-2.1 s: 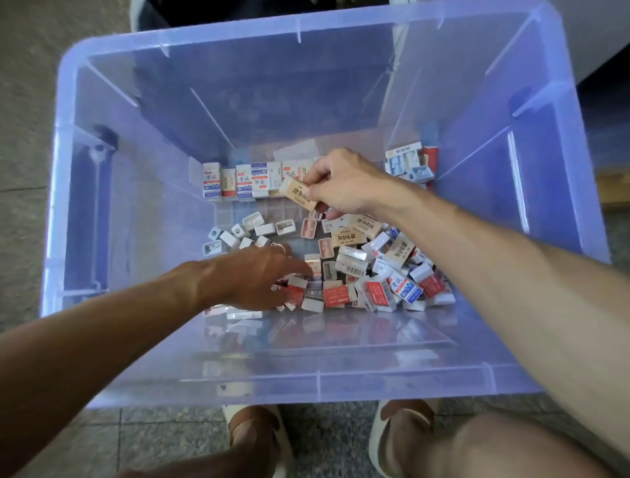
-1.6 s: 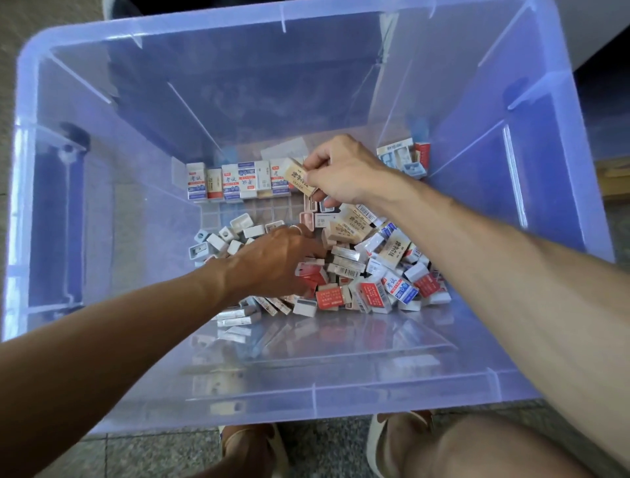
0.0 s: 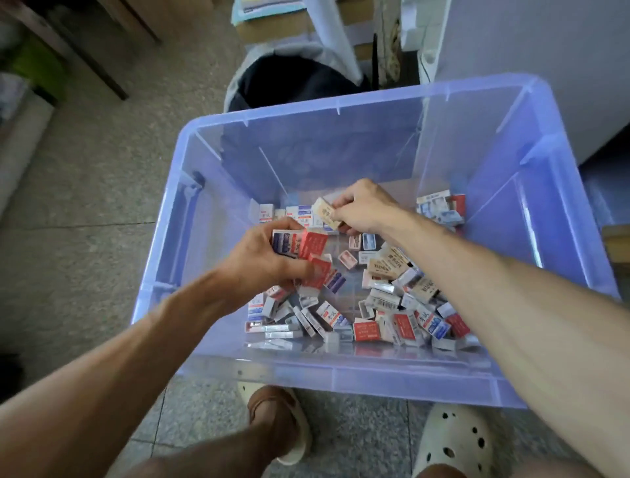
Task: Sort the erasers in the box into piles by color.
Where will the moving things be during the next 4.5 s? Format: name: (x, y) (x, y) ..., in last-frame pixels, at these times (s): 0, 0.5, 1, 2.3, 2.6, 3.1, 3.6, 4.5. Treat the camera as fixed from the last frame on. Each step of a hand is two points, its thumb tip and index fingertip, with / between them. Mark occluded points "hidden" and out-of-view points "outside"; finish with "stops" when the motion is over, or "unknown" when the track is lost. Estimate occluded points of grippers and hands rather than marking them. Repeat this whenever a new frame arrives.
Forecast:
beige eraser: (327, 213) (287, 218) (270, 212) stops
red eraser: (313, 244) (209, 208) (205, 208) (290, 204) (280, 203) (271, 204) (271, 204) (277, 204)
red eraser: (317, 271) (257, 243) (264, 238) (305, 250) (305, 250) (309, 256) (293, 209) hidden
blue and white eraser: (287, 242) (217, 239) (224, 236) (253, 228) stops
left hand: (319, 280)/(308, 252) (260, 239)/(248, 223) (264, 231)/(259, 222) (259, 216)/(267, 231) (255, 217)/(266, 231) stops
right hand: (340, 219)/(330, 222) (293, 227)/(293, 227) (266, 201)/(264, 231) (307, 218)/(303, 220) (289, 213)/(295, 216) (327, 271)/(342, 269) (302, 214)/(314, 227) (292, 209)/(314, 227)

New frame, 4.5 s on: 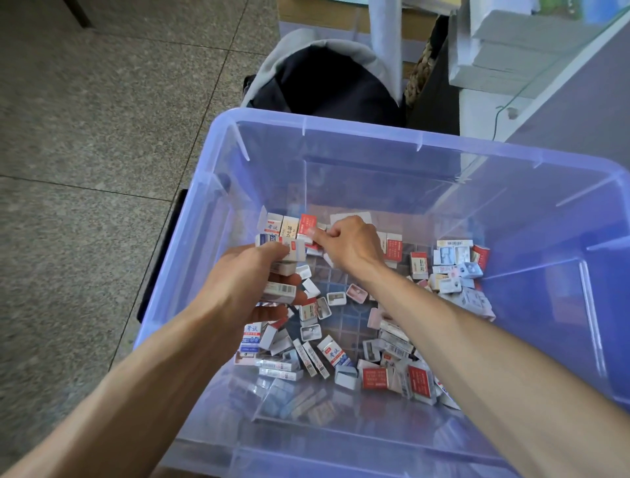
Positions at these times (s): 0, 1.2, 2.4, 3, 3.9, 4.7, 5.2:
blue and white eraser: (279, 245) (284, 246) (281, 246) (313, 265) (336, 238) stops
white eraser: hidden hidden hidden hidden (321, 276) (368, 239) (367, 239)
white eraser: (279, 292) (282, 292) (280, 291) (302, 307) (310, 295) (324, 275) (379, 264)
left hand: (286, 247)/(297, 260) (290, 249)/(299, 260) (287, 248)/(298, 258) (327, 275)/(329, 283) (322, 284)/(324, 286) (329, 289)/(334, 274) (390, 276)/(383, 250)
right hand: (308, 226)/(333, 253) (337, 238)/(341, 236) (315, 244)/(308, 226) (326, 255)/(326, 265) (351, 236)/(359, 252) (368, 239)/(370, 244) (388, 288)/(382, 276)

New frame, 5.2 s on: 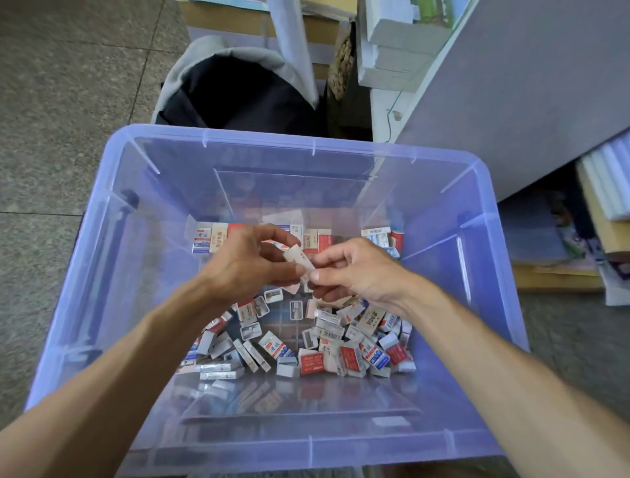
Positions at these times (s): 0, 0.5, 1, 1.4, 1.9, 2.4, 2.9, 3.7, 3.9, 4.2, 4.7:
white eraser: (300, 261) (370, 225) (371, 226) (371, 226) (364, 227) (327, 244) (311, 236) stops
blue and white eraser: hidden hidden hidden hidden hidden (322, 315) (303, 274) (330, 247) (326, 245) (325, 249) (326, 239)
beige eraser: hidden hidden hidden hidden hidden hidden (287, 271) (282, 270) (278, 270) (267, 265) (264, 264)
red eraser: hidden hidden hidden hidden (337, 300) (299, 298) (275, 267) (265, 266) (261, 267) (248, 263) (241, 266)
left hand: (306, 272)/(299, 248) (374, 319)/(364, 265) (349, 327)/(368, 282) (374, 338)/(362, 315) (344, 339)/(339, 321) (315, 337)/(305, 322) (306, 302)/(299, 282) (291, 293)/(282, 285) (288, 293)/(276, 288) (282, 291)/(273, 281) (285, 287)/(283, 280)
right hand: (308, 282)/(302, 272) (371, 237)/(372, 236) (373, 238)/(373, 238) (374, 239)/(372, 238) (367, 242)/(370, 234) (332, 258)/(332, 251) (309, 240)/(308, 258) (336, 229)/(335, 232) (332, 223)/(332, 230) (324, 250)/(331, 247) (285, 284)/(283, 287)

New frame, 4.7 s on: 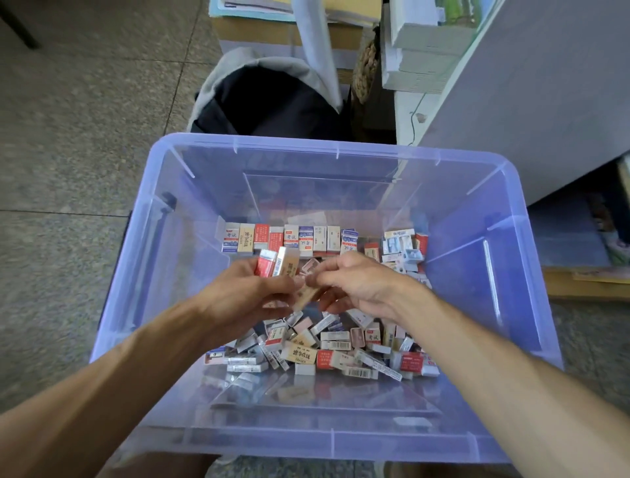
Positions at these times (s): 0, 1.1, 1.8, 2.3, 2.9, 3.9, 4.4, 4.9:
beige eraser: (306, 294) (230, 232) stops
beige eraser: (287, 263) (248, 273) (244, 238) stops
red eraser: (266, 264) (222, 267) (248, 289) (313, 284) (342, 256) (355, 248) (351, 253) (345, 255)
beige eraser: (299, 354) (299, 354) (299, 354) (299, 354) (299, 354) (299, 360) (280, 362) (260, 364)
left hand: (307, 285)/(305, 278) (235, 275)/(249, 275) (255, 282)/(246, 282) (300, 310)/(293, 287) (277, 367)/(314, 332) (328, 350)/(318, 348) (286, 374)/(293, 351) (281, 383)/(304, 377)
right hand: (307, 283)/(305, 286) (247, 265)/(251, 269) (258, 240)/(258, 251) (314, 282)/(315, 286) (347, 254)/(345, 260) (361, 245)/(358, 250) (357, 247)/(354, 254) (350, 245)/(349, 254)

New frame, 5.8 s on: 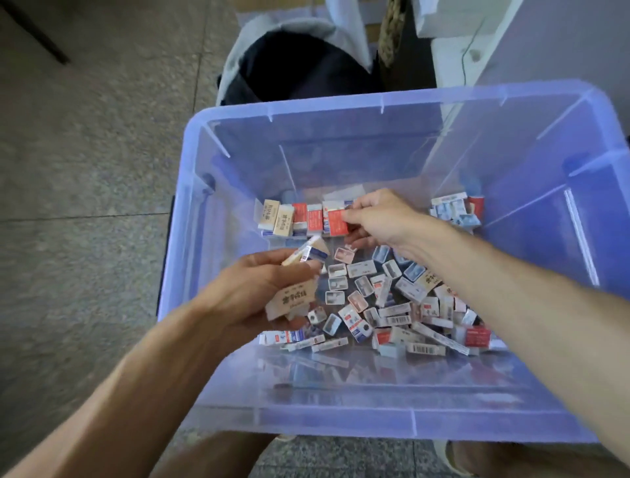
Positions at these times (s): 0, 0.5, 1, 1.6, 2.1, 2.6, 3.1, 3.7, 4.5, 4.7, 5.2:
red eraser: (338, 221) (298, 214) stops
blue and white eraser: (313, 250) (288, 239) (307, 242) (322, 223) (333, 216) stops
beige eraser: (292, 299) (278, 286) (286, 280) (289, 264) (295, 258) (298, 259) (349, 237) (346, 214) stops
red eraser: hidden hidden hidden hidden hidden hidden (312, 262) (320, 256) (363, 213) stops
red and cream eraser: hidden hidden hidden hidden hidden hidden (315, 283) (299, 268) (320, 256) (318, 251) (369, 238)
left hand: (323, 274)/(327, 268) (299, 252)/(302, 252) (298, 239)/(302, 254) (295, 257)/(307, 254) (293, 255)/(296, 248) (298, 258)/(299, 243) (324, 273)/(330, 244) (328, 264)/(318, 252) (323, 269)/(322, 244) (319, 264)/(317, 241) (359, 261)/(351, 245)
right hand: (343, 220)/(341, 223) (302, 206)/(308, 218) (304, 237)/(299, 233) (321, 214)/(326, 213) (334, 199)/(343, 197) (337, 206)/(330, 208) (348, 250)/(344, 248) (345, 210)/(354, 222) (368, 203)/(368, 206) (363, 196)/(366, 202) (374, 236)/(371, 238)

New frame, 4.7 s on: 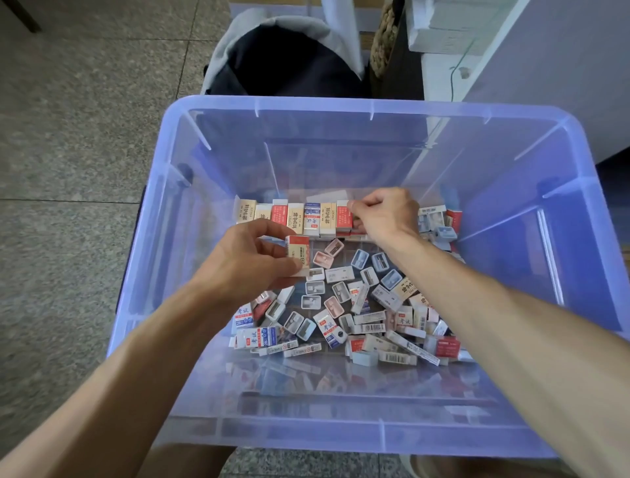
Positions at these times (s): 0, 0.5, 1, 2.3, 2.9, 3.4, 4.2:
red and cream eraser: (298, 254) (350, 245) (360, 215) stops
blue and white eraser: hidden hidden hidden (389, 327) (376, 307) (363, 278) (294, 229)
handful of white erasers: hidden hidden hidden (369, 315) (353, 298) (321, 303) (252, 297)
left hand: (298, 268)/(298, 244) (340, 267)/(332, 251) (353, 300)/(344, 266) (379, 339)/(387, 320) (366, 317)/(372, 304) (351, 298)/(360, 290) (269, 267)/(273, 268)
right hand: (347, 202)/(350, 208) (356, 242)/(353, 244) (363, 203)/(373, 217) (375, 209)/(385, 216) (384, 214)/(381, 224) (377, 225)/(377, 247) (288, 218)/(292, 212)

